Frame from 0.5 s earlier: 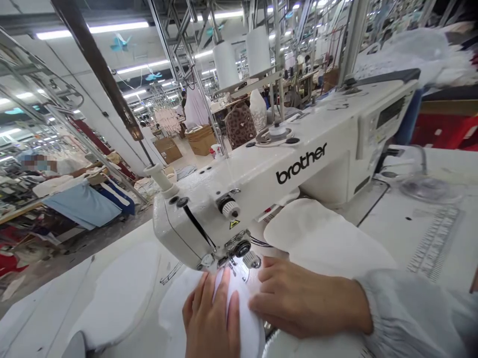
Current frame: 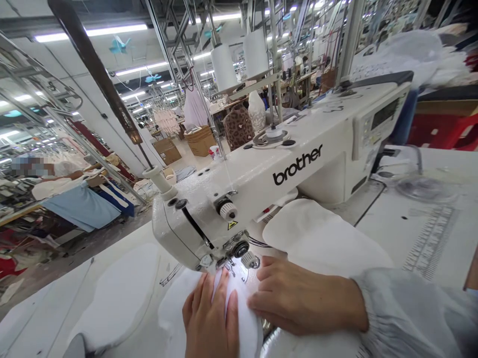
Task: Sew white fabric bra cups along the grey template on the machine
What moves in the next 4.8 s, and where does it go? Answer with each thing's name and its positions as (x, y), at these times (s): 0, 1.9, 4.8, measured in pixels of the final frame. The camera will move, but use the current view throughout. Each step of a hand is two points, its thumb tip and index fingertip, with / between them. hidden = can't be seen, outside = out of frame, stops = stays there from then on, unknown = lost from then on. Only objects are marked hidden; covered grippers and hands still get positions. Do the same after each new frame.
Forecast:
sewn white bra cup: (202, 308) outside hidden
left hand: (226, 293)/(224, 273) outside unknown
right hand: (259, 307)/(272, 313) (261, 330)/(276, 338) (257, 349)/(274, 347)

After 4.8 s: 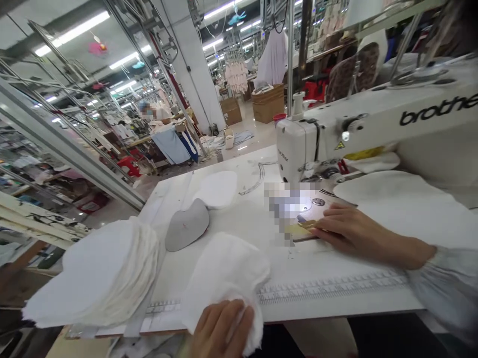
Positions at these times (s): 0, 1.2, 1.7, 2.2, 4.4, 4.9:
sewn white bra cup: (226, 283) hidden (86, 242) (135, 210) hidden hidden
white padding piece: (218, 188) (218, 188) (218, 188) (218, 188) hidden (342, 217)
thin white fabric piece: (407, 207) (407, 207) (407, 207) (407, 207) (466, 186) outside
right hand: (317, 232)/(327, 239) (319, 233)/(320, 238) (314, 228)/(324, 239) (319, 225)/(319, 234) (405, 220)/(404, 233) outside/(466, 212)

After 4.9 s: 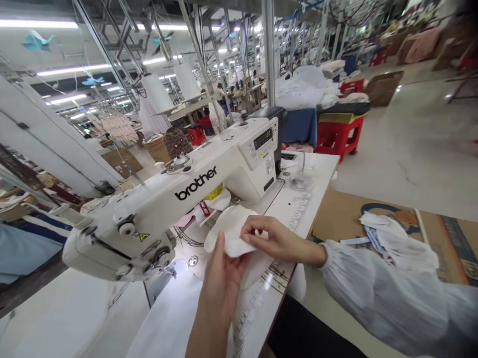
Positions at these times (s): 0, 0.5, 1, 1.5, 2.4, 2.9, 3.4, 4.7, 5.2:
thin white fabric piece: (235, 233) (240, 235) (242, 237) (239, 232) (259, 264) outside outside outside outside
left hand: (223, 233)/(235, 232) (234, 231)/(229, 239) (246, 233)/(232, 239) (233, 234)/(235, 241) (245, 234)/(241, 220) outside outside/(120, 355) outside outside/(126, 356)
right hand: (243, 238)/(246, 245) (241, 256)/(241, 254) (244, 224)/(242, 228) (240, 216)/(243, 224) (257, 207)/(235, 225) (169, 315)/(178, 305) (173, 293)/(182, 296) (183, 297)/(188, 279) (184, 301)/(187, 278)

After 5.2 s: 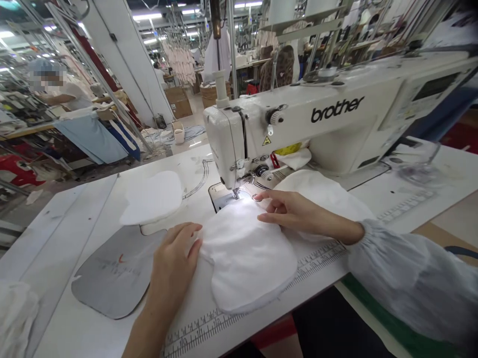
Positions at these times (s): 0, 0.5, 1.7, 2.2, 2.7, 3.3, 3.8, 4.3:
thin white fabric piece: (248, 256) (245, 250) (254, 246) (250, 260) (244, 243) (256, 259) (249, 268) (244, 268)
left hand: (197, 239)/(200, 230) (201, 249)/(214, 240) unknown
right hand: (258, 216)/(254, 203) (267, 294)/(263, 299) (311, 254)/(301, 251) (303, 274)/(295, 278) (275, 285)/(259, 239) (294, 308)/(268, 243) (297, 264)/(282, 225) (290, 269)/(271, 244)

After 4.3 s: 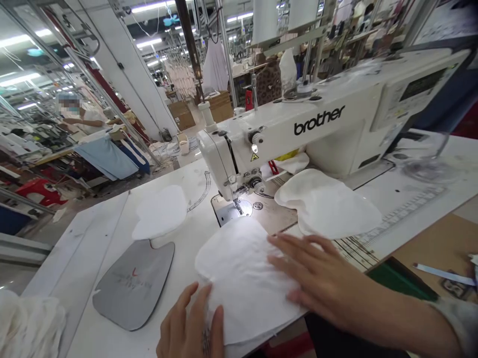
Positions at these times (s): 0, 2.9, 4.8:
white padding piece: (161, 211) (161, 211) (240, 272)
left hand: (213, 303)/(210, 285) (196, 276)/(192, 289) unknown
right hand: (291, 278)/(271, 253) (298, 315)/(279, 293) (291, 314)/(271, 283)

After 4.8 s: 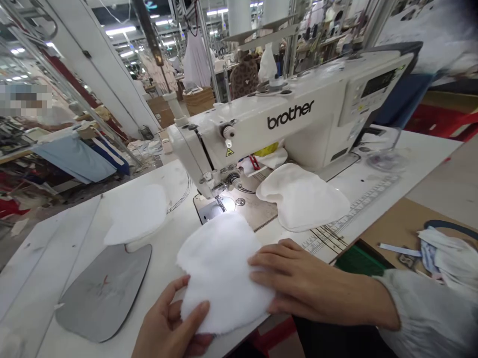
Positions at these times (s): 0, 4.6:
white padding piece: (223, 271) (185, 281)
grey cup template: (105, 289) (229, 270)
right hand: (269, 306)/(252, 278) (226, 240)/(223, 213)

